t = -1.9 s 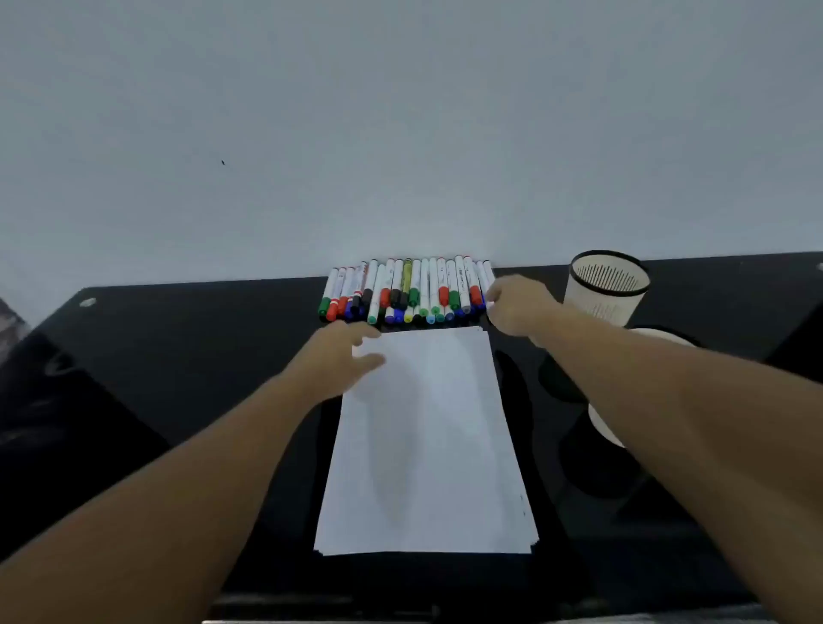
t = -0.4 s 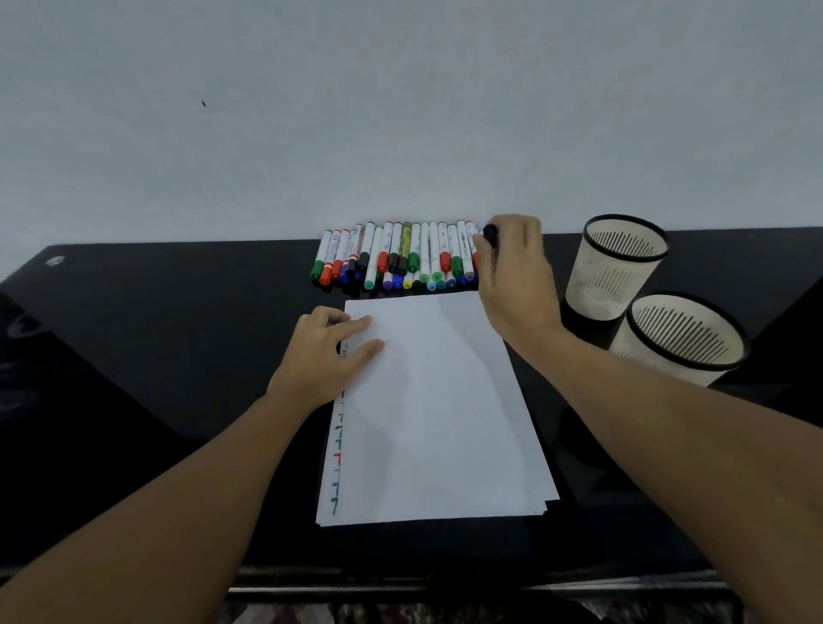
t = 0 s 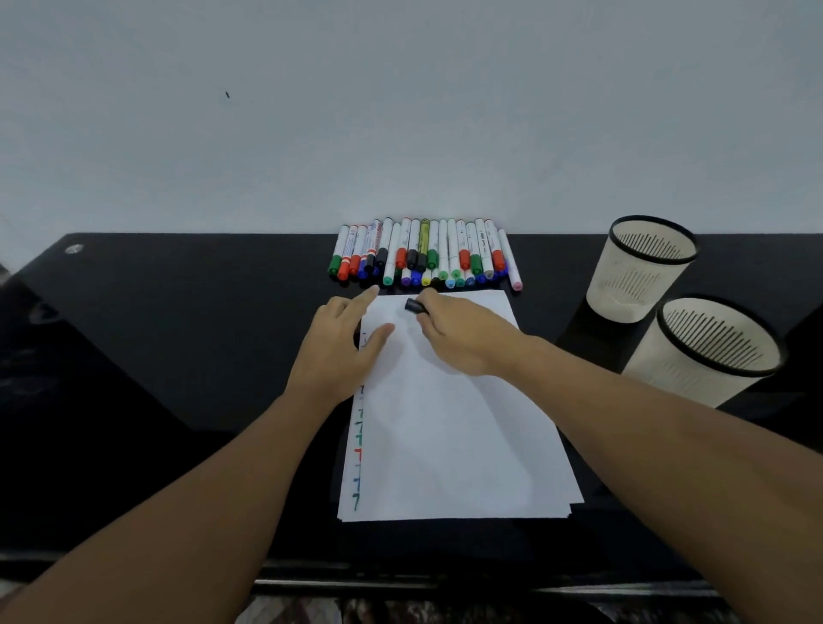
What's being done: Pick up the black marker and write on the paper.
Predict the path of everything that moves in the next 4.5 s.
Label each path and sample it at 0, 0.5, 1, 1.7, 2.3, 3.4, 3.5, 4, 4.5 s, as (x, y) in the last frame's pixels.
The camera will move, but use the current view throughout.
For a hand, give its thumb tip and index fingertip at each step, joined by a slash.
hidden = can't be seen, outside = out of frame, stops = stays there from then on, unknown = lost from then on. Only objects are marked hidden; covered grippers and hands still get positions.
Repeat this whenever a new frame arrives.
black marker: (422, 308) (415, 326) (431, 333) (450, 269) (440, 301) (397, 301) (401, 299) stops
stack of white paper: (450, 404) (450, 404) (450, 404) (458, 411) (465, 411) stops
black marker cap: (413, 306) (398, 323) (347, 330) (351, 347) hidden hidden hidden hidden hidden
left hand: (387, 324)/(371, 284) (384, 332)/(385, 306) (352, 324)/(340, 322) (371, 343)/(373, 327) (366, 342)/(356, 313) stops
right hand: (420, 313)/(424, 317) (396, 328)/(409, 323) (436, 288)/(413, 287) (428, 296)/(429, 311) (400, 304)/(403, 303) (366, 311)/(365, 313) (372, 307)/(371, 311) (374, 307)/(373, 312) (378, 306)/(378, 308)

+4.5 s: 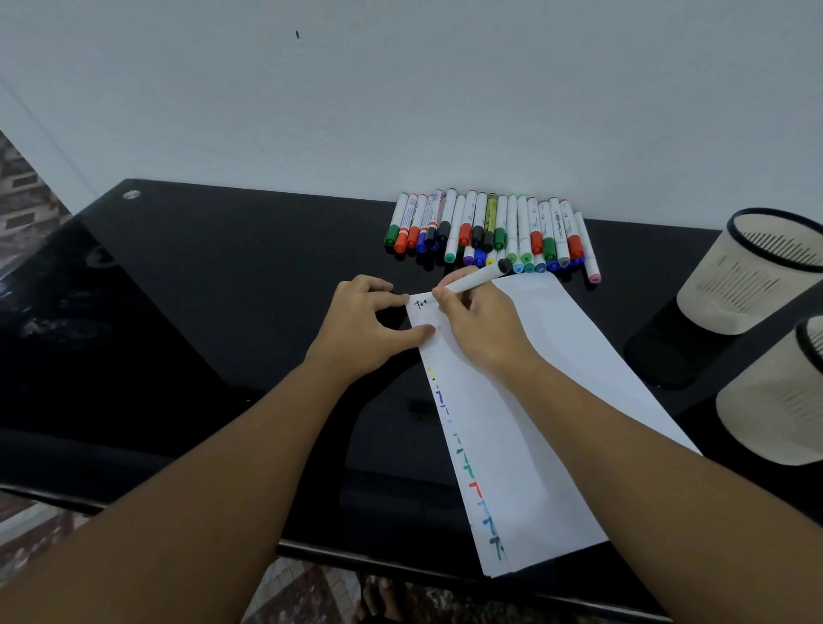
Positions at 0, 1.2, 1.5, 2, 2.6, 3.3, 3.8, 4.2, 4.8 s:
black marker: (473, 279) (479, 289) (443, 298) (457, 277) (436, 298) (423, 307) (429, 306) (446, 312) (472, 321)
black marker cap: hidden hidden (390, 321) (377, 302) (379, 302) (389, 306) (402, 295) hidden hidden
left hand: (429, 323)/(409, 291) (390, 323)/(376, 268) (383, 319)/(378, 292) (373, 309)/(375, 293) (374, 310)/(378, 291) (385, 322)/(367, 265) (391, 323)/(385, 295) (396, 319)/(384, 299) (414, 339)/(393, 287)
right hand: (442, 285)/(441, 287) (456, 280)/(447, 275) (461, 282)/(441, 252) (449, 269)/(478, 238) (432, 298)/(419, 288) (414, 310)/(396, 278) (417, 302)/(393, 276) (420, 292)/(390, 254) (477, 291)/(451, 281)

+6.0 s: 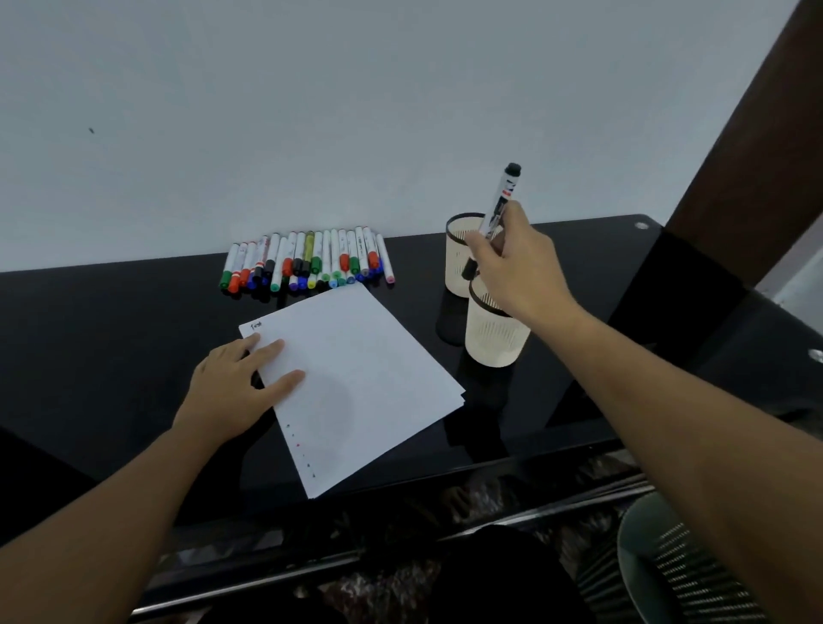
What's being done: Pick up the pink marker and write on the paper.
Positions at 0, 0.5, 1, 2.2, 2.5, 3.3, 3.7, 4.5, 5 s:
black marker: (494, 219) (495, 256) (483, 272) (487, 294) stops
pink marker: (386, 259) (386, 259) (386, 259) (384, 255) (390, 264) (419, 276) (349, 275) (329, 321) (281, 324)
left hand: (295, 372)/(280, 342) (298, 371)/(280, 341) (296, 371)/(279, 341) (285, 354)/(271, 330) (282, 352)/(270, 330) (284, 352)/(271, 330) (284, 351)/(270, 328) (258, 344)/(255, 333) (232, 351)/(224, 316)
right hand: (474, 229)/(487, 232) (480, 264)/(494, 262) (467, 264)/(485, 264) (380, 286)/(386, 274) (380, 289)/(388, 283) (384, 286)/(387, 279) (349, 278)/(347, 267) (283, 326)/(282, 314) (285, 315)/(268, 299)

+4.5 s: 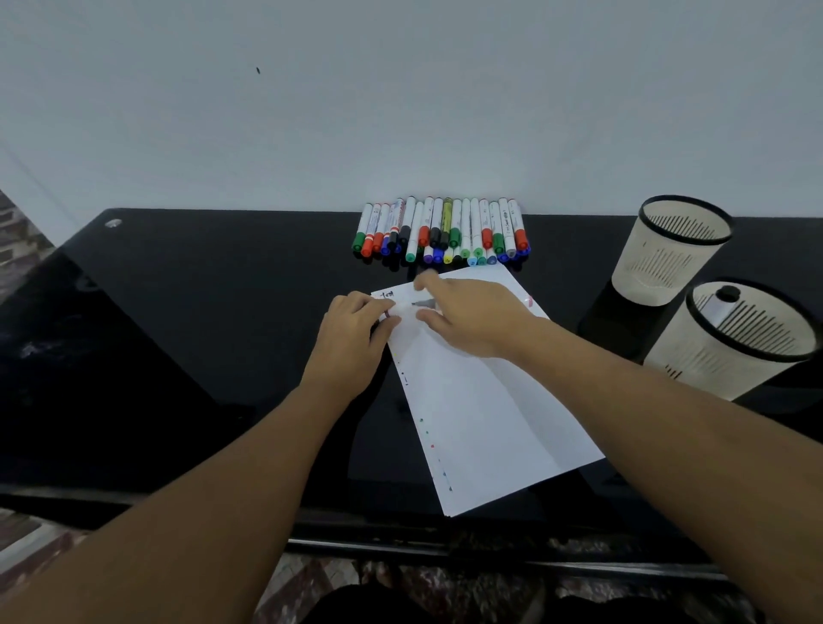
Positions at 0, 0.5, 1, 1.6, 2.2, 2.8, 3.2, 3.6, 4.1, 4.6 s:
pink marker: (463, 304) (411, 299) (449, 278) (431, 281) (430, 281) (437, 280) (437, 279) (439, 278) (442, 284) (414, 303)
white marker cap: hidden (365, 313) (363, 316) (362, 318) (362, 318) (363, 318) (362, 318) (363, 317) (364, 299) (349, 313)
left hand: (390, 318)/(387, 305) (364, 321)/(359, 283) (362, 319)/(370, 286) (362, 319)/(372, 299) (362, 318)/(372, 299) (363, 318)/(373, 299) (363, 319)/(372, 299) (363, 320)/(372, 299) (365, 321)/(356, 285) (364, 305)/(350, 308)
right hand: (421, 304)/(420, 289) (424, 292)/(410, 271) (408, 278)/(408, 282) (398, 281)/(396, 295) (398, 284)/(398, 295) (404, 283)/(404, 295) (405, 283)/(407, 294) (407, 281)/(409, 294) (415, 268)/(413, 272) (425, 282)/(403, 263)

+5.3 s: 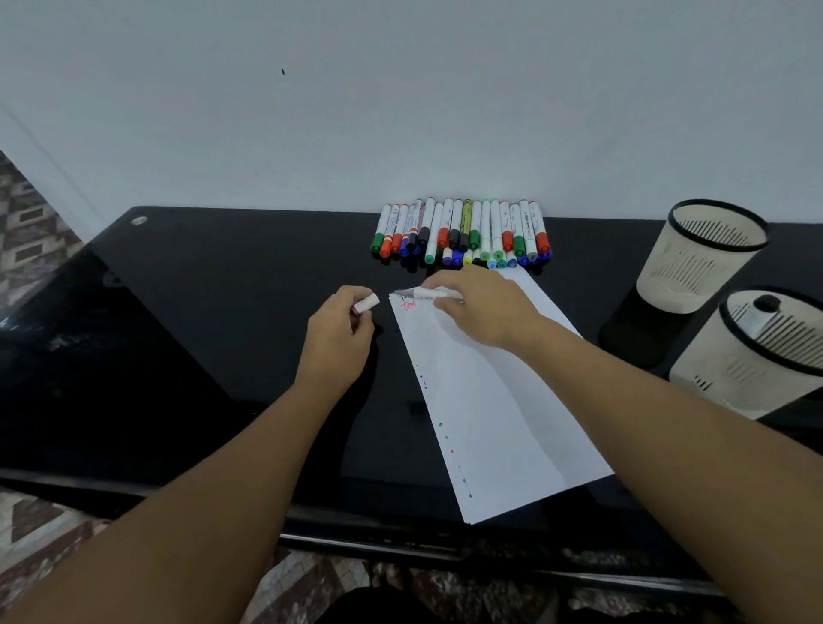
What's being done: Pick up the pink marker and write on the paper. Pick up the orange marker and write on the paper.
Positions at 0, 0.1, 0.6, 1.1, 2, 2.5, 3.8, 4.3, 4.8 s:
pink marker: (437, 293) (437, 293) (426, 303) (436, 315) (487, 301) (518, 292) outside outside (795, 333)
white marker cap: (365, 304) (370, 304) (387, 309) (401, 317) hidden hidden hidden hidden hidden
left hand: (364, 313)/(372, 299) (368, 313)/(375, 298) (385, 320)/(390, 300) (397, 325)/(392, 287) (410, 334)/(395, 312) (464, 380)/(445, 328) (469, 388)/(447, 339) (468, 389)/(447, 341) (440, 337)/(426, 308)
right hand: (437, 295)/(423, 290) (438, 292)/(421, 286) (425, 299)/(407, 292) (435, 322)/(417, 292) (473, 303)/(444, 275) (509, 291)/(515, 290) (800, 279)/(815, 290) (744, 241)/(766, 228) (546, 296)/(541, 284)

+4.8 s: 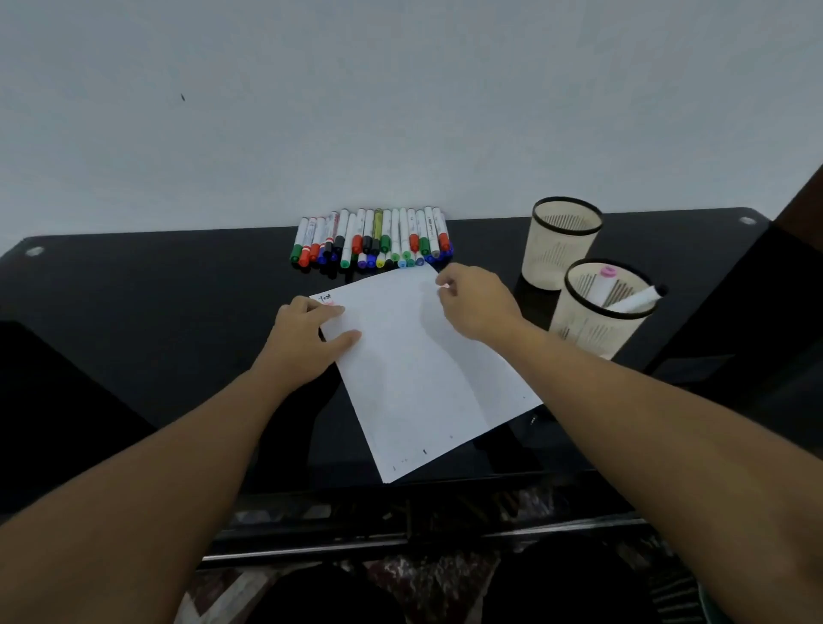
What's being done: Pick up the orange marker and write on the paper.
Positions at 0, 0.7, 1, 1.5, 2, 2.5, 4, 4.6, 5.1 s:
orange marker: (441, 230) (440, 230) (449, 233) (405, 231) (375, 299) (362, 312) (358, 257) (358, 286) (354, 289)
orange marker cap: (444, 242) (443, 244) (430, 240) (401, 230) (363, 298) (354, 311) hidden hidden hidden
left hand: (355, 332)/(342, 308) (353, 326)/(339, 305) (353, 325)/(340, 305) (347, 317)/(332, 295) (332, 313)/(322, 283) (341, 321)/(338, 298) (306, 326)/(315, 308) stops
right hand: (441, 286)/(438, 277) (444, 249)/(439, 236) (452, 234)/(448, 228) (403, 239)/(396, 218) (369, 296)/(370, 294) (354, 310)/(364, 313) (342, 266)/(350, 284) (334, 288)/(336, 292) (332, 292)/(338, 298)

